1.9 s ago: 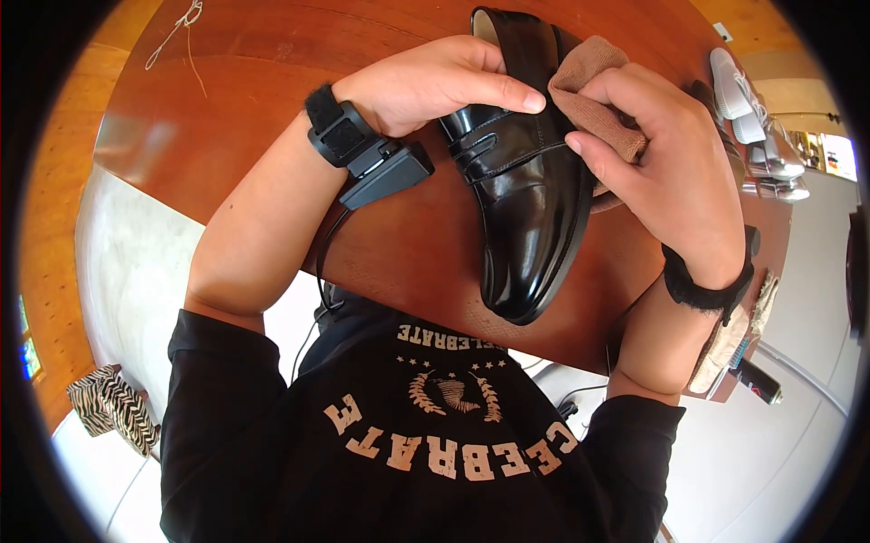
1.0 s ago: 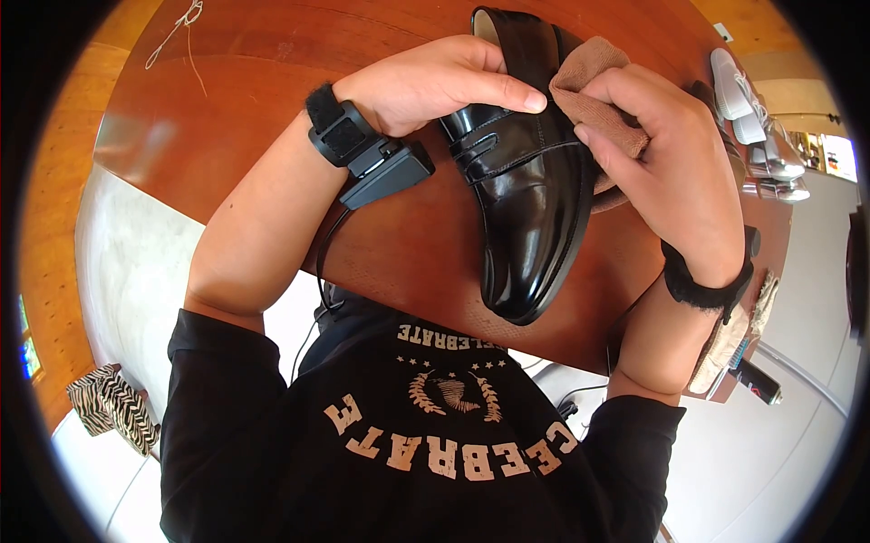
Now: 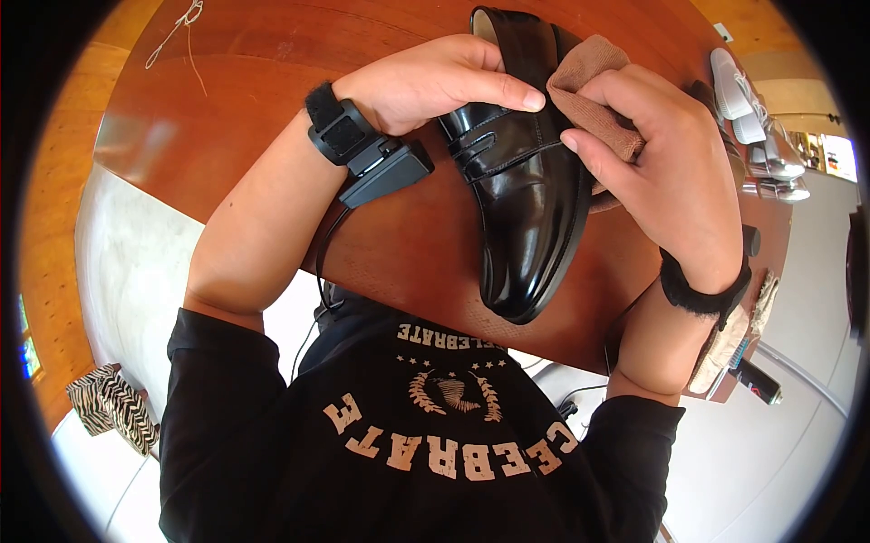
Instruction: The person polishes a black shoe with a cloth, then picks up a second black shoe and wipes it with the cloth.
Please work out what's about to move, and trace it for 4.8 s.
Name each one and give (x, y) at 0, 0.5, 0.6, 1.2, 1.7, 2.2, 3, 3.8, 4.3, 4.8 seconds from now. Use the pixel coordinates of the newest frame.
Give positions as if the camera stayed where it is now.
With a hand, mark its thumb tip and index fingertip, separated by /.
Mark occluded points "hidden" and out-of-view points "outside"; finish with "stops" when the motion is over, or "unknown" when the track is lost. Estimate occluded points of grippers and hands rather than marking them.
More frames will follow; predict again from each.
brown polishing cloth: (590, 113) (592, 116) (592, 119) (576, 148) (579, 186) (594, 133) (597, 160) stops
right hand: (580, 135)/(591, 103) (590, 132)/(586, 101) (592, 136)/(589, 108) (576, 146)/(558, 118) (579, 178)/(558, 152) (591, 128)/(565, 95) (598, 154)/(571, 125) (587, 151)/(564, 120) (583, 150)/(564, 122) (588, 155)/(564, 127)

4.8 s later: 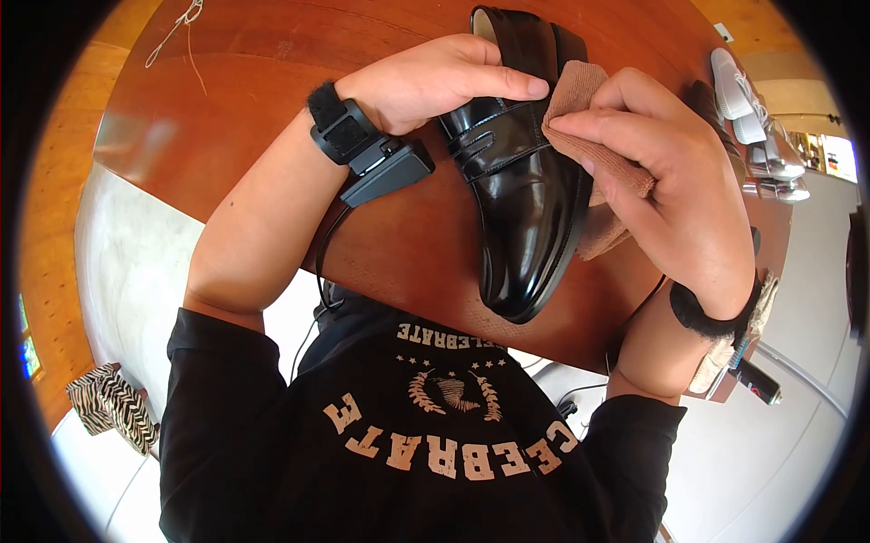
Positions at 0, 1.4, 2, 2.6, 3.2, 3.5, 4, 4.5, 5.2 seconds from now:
brown polishing cloth: (595, 156) (596, 134) (602, 170) (601, 159) (606, 172) (595, 141) (599, 167) (598, 142) (600, 141)
right hand: (588, 154)/(564, 127) (595, 136)/(567, 99) (604, 170)/(570, 141) (602, 169)/(570, 134) (615, 179)/(581, 150) (596, 150)/(567, 117) (602, 173)/(568, 150) (596, 148)/(568, 121) (598, 153)/(569, 121)

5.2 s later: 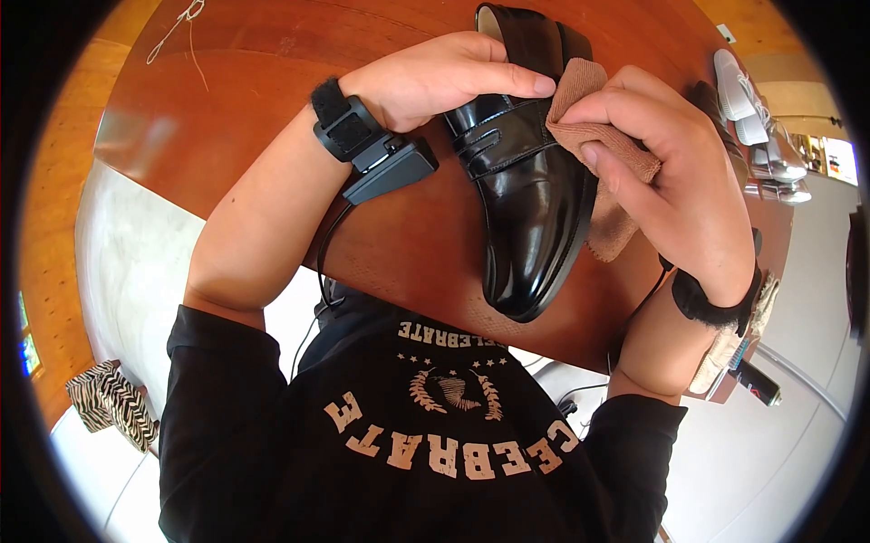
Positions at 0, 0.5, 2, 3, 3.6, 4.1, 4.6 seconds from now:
left hand: (541, 89)/(537, 106) (555, 78)/(533, 110) (543, 71)/(530, 98) (540, 68)/(530, 99) (549, 70)/(524, 101) (546, 71)/(522, 100) (556, 70)/(522, 98)
right hand: (602, 152)/(573, 119) (612, 151)/(583, 122) (595, 128)/(575, 100) (597, 137)/(577, 108) (597, 152)/(575, 127) (602, 159)/(574, 131) (607, 165)/(579, 141)

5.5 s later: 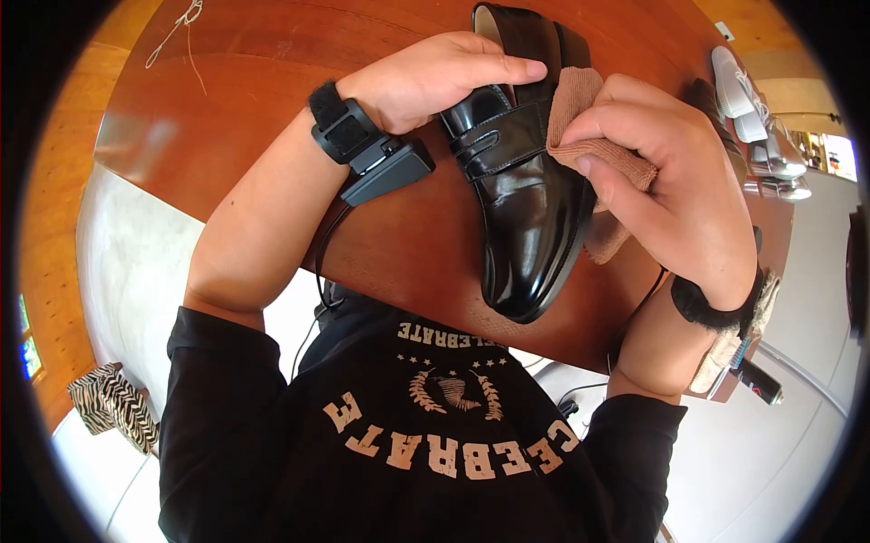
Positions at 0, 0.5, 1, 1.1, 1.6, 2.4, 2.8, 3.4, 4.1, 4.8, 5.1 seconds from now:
glossy black leather loafer: (526, 163) (533, 161) (531, 161) (531, 161) (533, 162) (541, 163) (543, 160) (547, 160) (546, 159) (542, 160) (537, 162)
brown polishing cloth: (601, 151) (610, 149) (617, 135) (611, 138) (610, 138) (607, 144) (589, 154) (596, 156) (637, 148) (597, 130) (591, 166)
left hand: (545, 70)/(520, 104) (545, 69)/(526, 100) (546, 71)/(524, 105) (546, 71)/(525, 103) (549, 69)/(524, 105) (512, 96)/(532, 104) (527, 97)/(551, 105) (505, 116)/(559, 110) (516, 110)/(558, 102) (531, 104)/(549, 107) (530, 106)/(544, 108)
right hand: (601, 167)/(576, 142) (610, 164)/(586, 143) (613, 145)/(590, 121) (605, 144)/(582, 120) (604, 150)/(583, 126) (589, 151)/(561, 117) (566, 171)/(547, 122) (569, 177)/(569, 127) (657, 79)/(666, 20) (613, 110)/(586, 74) (640, 163)/(587, 135)

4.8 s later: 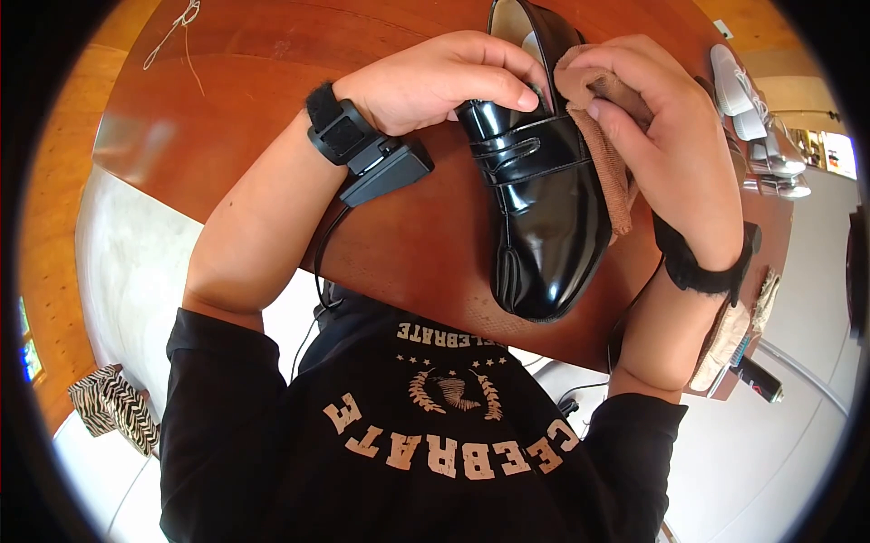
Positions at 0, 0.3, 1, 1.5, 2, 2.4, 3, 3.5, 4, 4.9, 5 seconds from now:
brown polishing cloth: (598, 129) (593, 165) (590, 129) (586, 120) (607, 138) (637, 144) (620, 165) (611, 187) (611, 186) (619, 183) (607, 196)
left hand: (531, 103)/(549, 105) (530, 105)/(544, 107) (531, 105)/(545, 109) (539, 102)/(543, 111) (530, 105)/(542, 112) (532, 106)/(543, 113) (531, 104)/(537, 110) (528, 102)/(538, 108) (538, 102)/(532, 117) (537, 104)/(541, 115) (537, 104)/(542, 115)
right hand: (614, 108)/(587, 72) (641, 162)/(589, 134) (600, 99)/(597, 69) (597, 131)/(575, 67) (633, 108)/(594, 66) (664, 116)/(630, 63) (629, 151)/(615, 118) (613, 161)/(617, 137) (620, 152)/(612, 116) (631, 154)/(618, 124) (616, 159)/(605, 132)

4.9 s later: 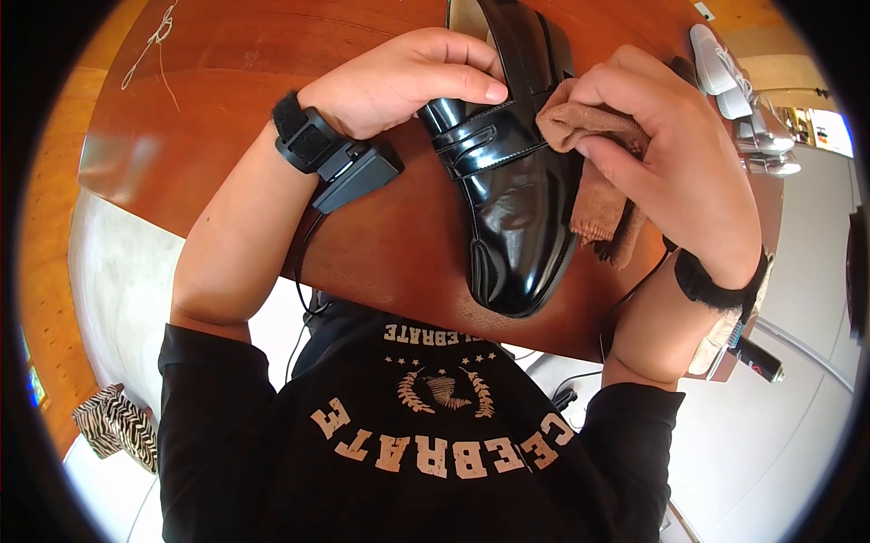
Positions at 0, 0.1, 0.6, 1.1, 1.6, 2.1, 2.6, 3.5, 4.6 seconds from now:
glossy black leather loafer: (510, 149) (508, 150) (513, 148) (512, 148) (508, 149) (496, 148) (495, 146) (493, 148) (488, 146)
brown polishing cloth: (594, 170) (581, 184) (608, 167) (583, 179) (588, 168) (582, 171) (573, 182) (566, 191) (561, 186)
left hand: (502, 94)/(509, 105) (502, 94)/(510, 104) (503, 94)/(510, 102) (501, 94)/(507, 102) (505, 90)/(495, 103) (487, 92)/(502, 96) (487, 91)/(502, 93) (495, 91)/(515, 95) (487, 67)/(506, 82)
right hand: (606, 139)/(590, 108) (589, 144)/(575, 117) (611, 126)/(608, 103) (586, 139)/(572, 111) (590, 121)/(590, 97) (583, 125)/(593, 114) (569, 128)/(575, 113) (549, 118)/(551, 102) (556, 184)/(557, 178)

